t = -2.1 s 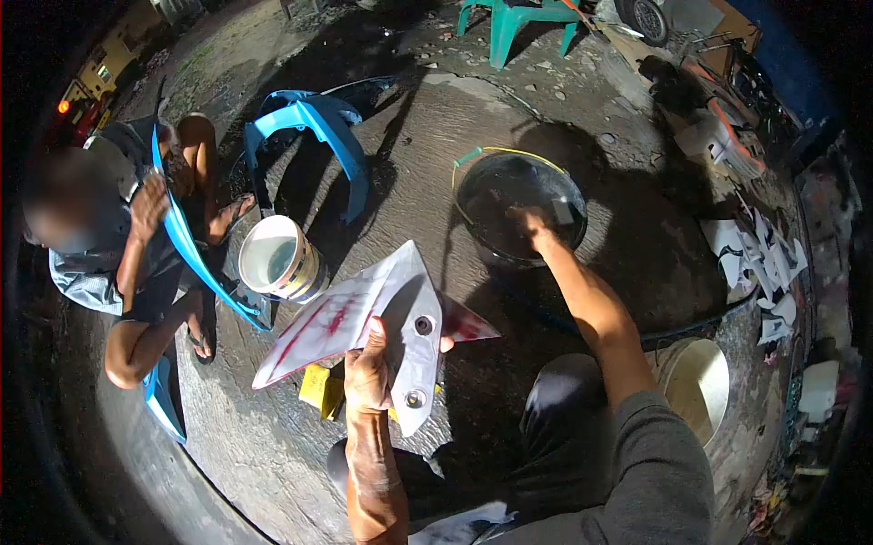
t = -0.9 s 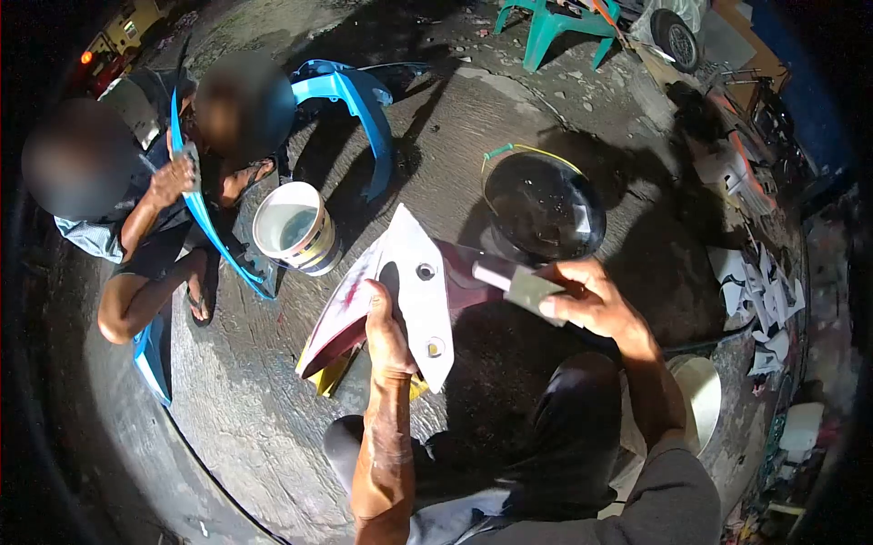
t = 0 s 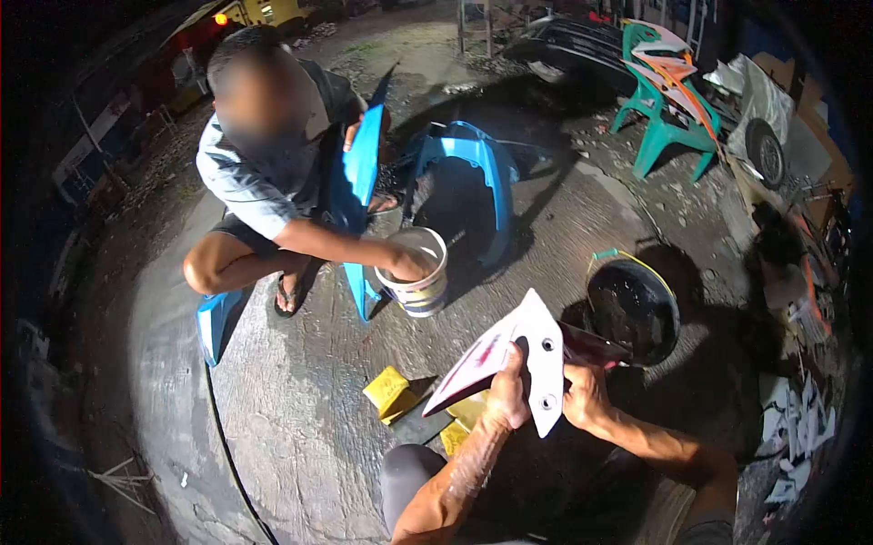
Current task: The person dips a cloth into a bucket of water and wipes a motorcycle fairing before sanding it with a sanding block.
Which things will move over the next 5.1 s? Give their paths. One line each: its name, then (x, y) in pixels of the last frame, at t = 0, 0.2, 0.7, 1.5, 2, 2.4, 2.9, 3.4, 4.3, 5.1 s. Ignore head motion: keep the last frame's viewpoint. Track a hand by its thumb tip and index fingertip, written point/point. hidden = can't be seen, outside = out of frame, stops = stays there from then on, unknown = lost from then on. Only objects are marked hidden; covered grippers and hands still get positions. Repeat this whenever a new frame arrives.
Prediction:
cream-colored wet cloth: hidden hidden hidden hidden (623, 328) (623, 328) (628, 322) (633, 316) (641, 323) (647, 308)
left hand: (511, 345)/(539, 339) (516, 346)/(539, 340) (523, 343)/(542, 340) (531, 345)/(555, 340) (528, 340)/(545, 334) stops
right hand: (548, 381)/(550, 374) (547, 381)/(545, 371) (569, 380)/(563, 374) (608, 327)/(617, 325) (634, 314)/(628, 318) (621, 323)/(619, 318) (613, 323)/(612, 309) (625, 312)/(628, 316) (643, 304)/(647, 306) (660, 284)/(665, 293)

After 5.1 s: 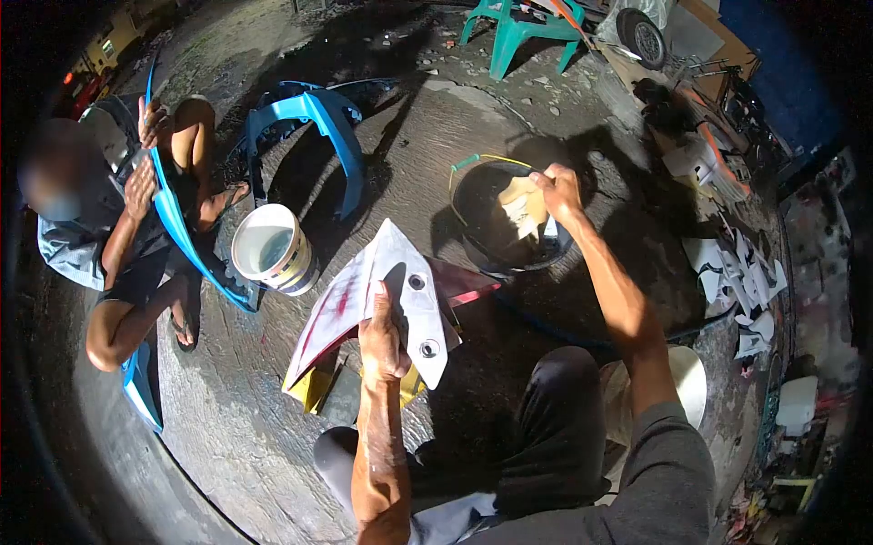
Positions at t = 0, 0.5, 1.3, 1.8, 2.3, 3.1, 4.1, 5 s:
cream-colored wet cloth: (522, 206) (530, 203) (532, 203) (532, 228) (526, 219) (513, 238) (530, 210) (414, 233)
right hand: (531, 176)/(540, 184) (541, 164)/(545, 176) (554, 172)/(552, 181) (546, 216)/(549, 204) (526, 212)/(534, 212) (504, 229)/(501, 231) (539, 186)/(520, 187) (427, 225)/(422, 218)

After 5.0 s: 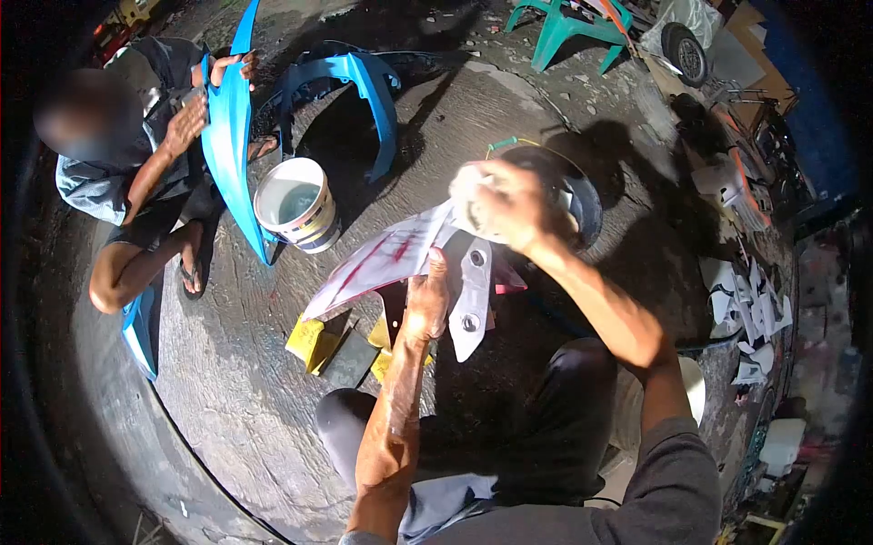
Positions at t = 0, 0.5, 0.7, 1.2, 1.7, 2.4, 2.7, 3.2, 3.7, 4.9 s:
cream-colored wet cloth: (471, 195) (445, 229) (446, 208) (443, 214) (483, 224) (529, 237) (560, 220) stops
left hand: (436, 246)/(449, 234) (418, 245)/(444, 242) (421, 244)/(441, 228) (428, 244)/(451, 231) (407, 244)/(437, 233) stops
right hand: (479, 191)/(475, 183) (438, 241)/(442, 235) (446, 217)/(445, 215) (446, 217)/(445, 208) (444, 279)/(447, 276) (518, 224)/(524, 227) (488, 275)/(489, 261) (489, 284)/(478, 256) (485, 287)/(476, 253) (500, 273)/(487, 256)

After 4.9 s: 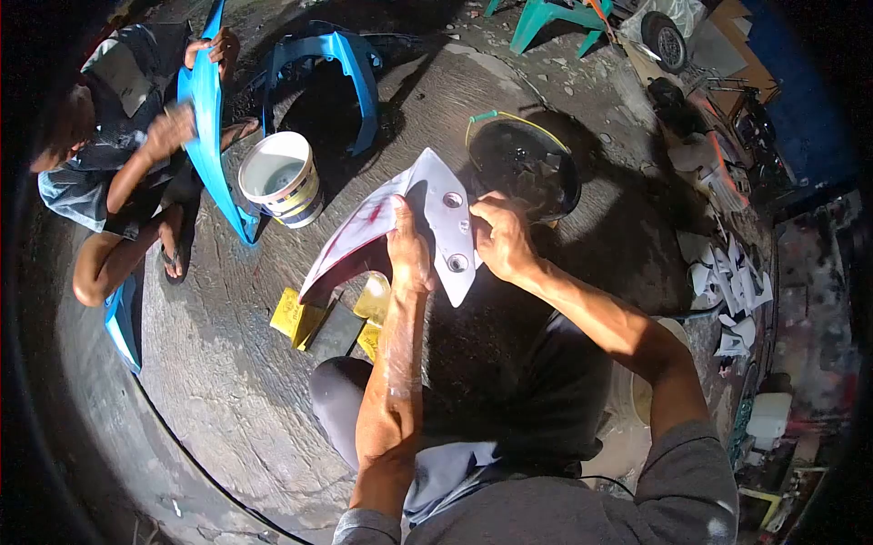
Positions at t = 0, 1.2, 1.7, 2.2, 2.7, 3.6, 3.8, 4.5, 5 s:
white and red motorcycle fairing: (400, 202) (393, 203) (388, 205) (395, 208) (388, 198) (372, 196) (356, 206) (363, 212) (365, 204)
sanding block with sandpaper: hidden hidden hidden hidden hidden (468, 204) (479, 210) (485, 193) (469, 178)
left hand: (396, 199)/(425, 193) (390, 197)/(418, 189) (385, 200)/(413, 191) (391, 200)/(420, 187) (399, 193)/(418, 182) (387, 192)/(403, 180) (375, 193)/(388, 184) (405, 198)/(417, 193) (435, 210)/(446, 195)
right hand: (481, 227)/(469, 210) (462, 254)/(454, 212) (449, 276)/(453, 214) (457, 251)/(465, 219) (466, 237)/(467, 222) (480, 232)/(489, 228) (495, 231)/(506, 230) (501, 207)/(510, 209) (488, 215)/(485, 178)

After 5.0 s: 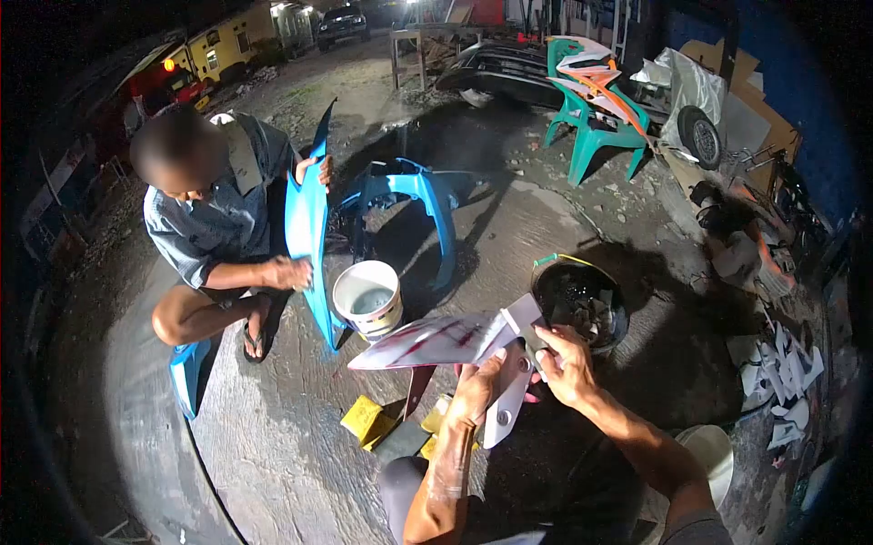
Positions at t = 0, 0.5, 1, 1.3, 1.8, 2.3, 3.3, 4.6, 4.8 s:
white and red motorcycle fairing: (450, 341) (450, 341) (446, 338) (440, 340) (435, 349) (422, 353) (438, 346) (429, 354) (429, 351)
sanding block with sandpaper: (529, 324) (527, 324) (529, 322) (512, 336) (504, 339) (495, 336) (486, 366) (500, 335) (488, 387)
left hand: (502, 350)/(511, 338) (488, 343)/(502, 331) (448, 343)/(499, 327) (458, 339)/(500, 332) (462, 345)/(497, 342) (454, 351)/(490, 344) (429, 352)/(464, 333) (424, 347)/(474, 330) (418, 346)/(471, 330)
right hand: (543, 353)/(541, 324) (539, 357)/(536, 330) (531, 359)/(536, 328) (521, 376)/(521, 343) (516, 371)/(513, 343) (498, 374)/(502, 350) (495, 389)/(500, 365) (499, 381)/(505, 360) (498, 397)/(502, 376)

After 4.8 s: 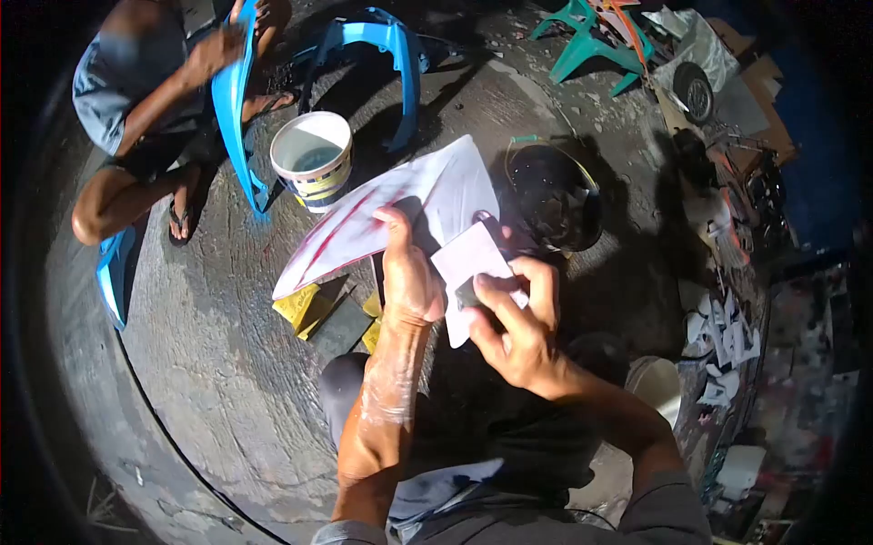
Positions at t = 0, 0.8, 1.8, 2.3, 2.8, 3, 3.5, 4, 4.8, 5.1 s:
white and red motorcycle fairing: (398, 211) (407, 215) (393, 218) (395, 227) (392, 232) (377, 231) (384, 219) (374, 231) (360, 222) (365, 220)
sanding block with sandpaper: (475, 268) (501, 185) (485, 255) (498, 188) (495, 191) (481, 245) (479, 242) (479, 198) (476, 275) (476, 264)
left hand: (385, 203)/(457, 190) (411, 203)/(478, 193) (389, 205)/(454, 188) (419, 212)/(482, 209) (397, 212)/(473, 192) (390, 212)/(467, 196) (376, 224)/(464, 189) (372, 227)/(469, 192) (356, 227)/(445, 178) (351, 229)/(447, 181)
right hand: (486, 284)/(495, 256) (498, 235)/(512, 210) (490, 280)/(500, 256) (492, 238)/(502, 215) (483, 243)/(495, 225) (470, 283)/(482, 260) (466, 277)/(483, 252) (466, 261)/(482, 238) (463, 308)/(477, 280) (461, 303)/(475, 276)

